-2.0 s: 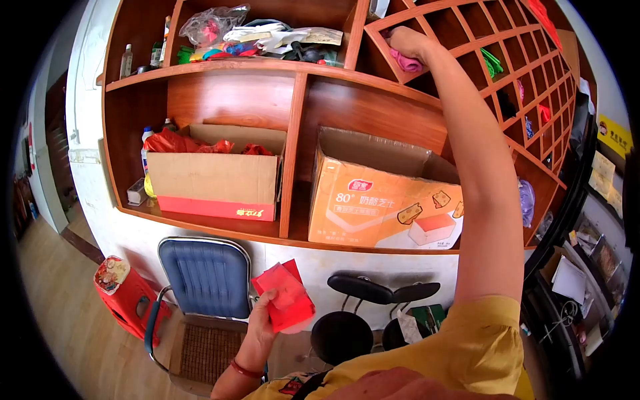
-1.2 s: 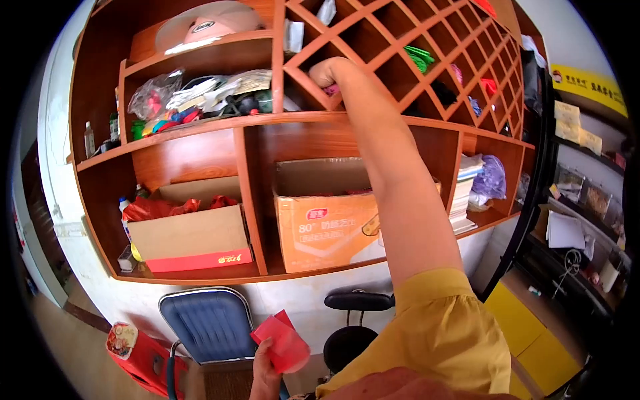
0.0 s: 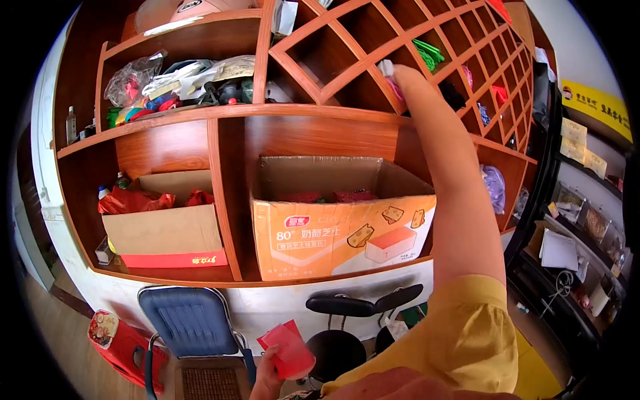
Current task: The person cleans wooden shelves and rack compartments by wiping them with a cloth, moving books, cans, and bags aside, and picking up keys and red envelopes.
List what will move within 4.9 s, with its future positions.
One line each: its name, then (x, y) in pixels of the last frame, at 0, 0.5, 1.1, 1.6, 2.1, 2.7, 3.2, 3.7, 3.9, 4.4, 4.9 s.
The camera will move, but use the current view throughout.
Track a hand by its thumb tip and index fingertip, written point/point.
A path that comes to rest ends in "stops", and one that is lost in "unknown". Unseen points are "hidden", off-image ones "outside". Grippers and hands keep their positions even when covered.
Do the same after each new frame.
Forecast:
pink cloth: (394, 85) (396, 90) (368, 63) (355, 38) (346, 48) (396, 120) (451, 260) (371, 347) (340, 357) (339, 367) (339, 367)
stack of red envelopes: (287, 350) (306, 359) (297, 358) (297, 368) (283, 373) (277, 389) (287, 388) (300, 384) (298, 377) (285, 366) (282, 360)
left hand: (277, 348)/(286, 342) (295, 356)/(305, 352) (286, 356)/(297, 352) (287, 361)/(300, 359) (274, 373)/(281, 364) (267, 388)/(272, 379) (278, 386)/(286, 380) (292, 381)/(297, 377) (292, 375)/(292, 369) (278, 363)/(281, 355) (277, 357)/(283, 350)
right hand: (375, 79)/(377, 81) (380, 79)/(385, 82) (364, 14)/(360, 22) (344, 31)/(342, 40) (356, 27)/(354, 31) (418, 54)/(403, 52) (454, 227)/(442, 224) (380, 338)/(376, 341) (351, 348)/(352, 343) (302, 366)/(298, 349) (310, 371)/(291, 362)

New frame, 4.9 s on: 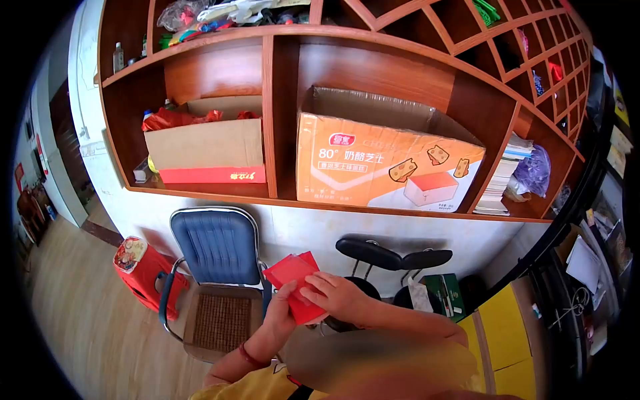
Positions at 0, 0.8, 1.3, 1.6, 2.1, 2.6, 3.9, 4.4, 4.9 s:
stack of red envelopes: (298, 286) (395, 147) outside outside (327, 129) (273, 276) (267, 300) (298, 250) (412, 44)
bunch of keys with green tag: hidden (282, 303) (268, 312) (268, 317) (264, 261) (273, 302) hidden hidden (370, 66)
left hand: (294, 283)/(302, 277) (270, 269)/(298, 277) (262, 287)/(277, 293) (263, 292)/(276, 298) (242, 221)/(286, 224) (253, 264)/(270, 260) (256, 288)/(264, 283) (277, 220)/(293, 213) outside/(388, 7)
right hand: (323, 303)/(306, 289) (415, 188)/(420, 151) outside outside (373, 159)/(362, 127) (307, 294)/(287, 279) (307, 308)/(280, 300) (330, 266)/(310, 257) (437, 58)/(425, 31)

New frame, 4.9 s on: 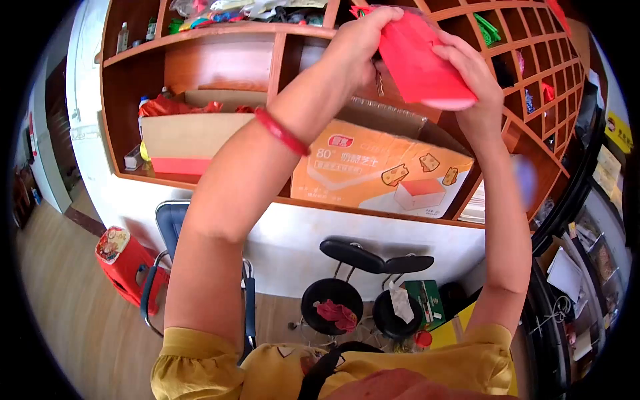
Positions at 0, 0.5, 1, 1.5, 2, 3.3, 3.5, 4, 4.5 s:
stack of red envelopes: (420, 58) (423, 25) outside outside (374, 1) (383, 8) stops
bunch of keys with green tag: (379, 74) (385, 43) (340, 35) (284, 115) (277, 126) (345, 20) (343, 27) stops
left hand: (394, 11)/(403, 21) outside/(404, 3) outside/(359, 10) (310, 75)/(322, 109) (284, 70)/(308, 101) (266, 157)/(285, 178) (258, 181)/(272, 201) (230, 224)/(240, 237) (222, 248)/(229, 258)
right hand: (443, 73)/(437, 49) (436, 34)/(431, 14) (397, 12)/(396, 1) (389, 9)/(394, 6) (378, 3)/outside (347, 26)/(355, 20) (348, 33)/(348, 28) (345, 31)/(349, 26) (343, 33)/(349, 31)

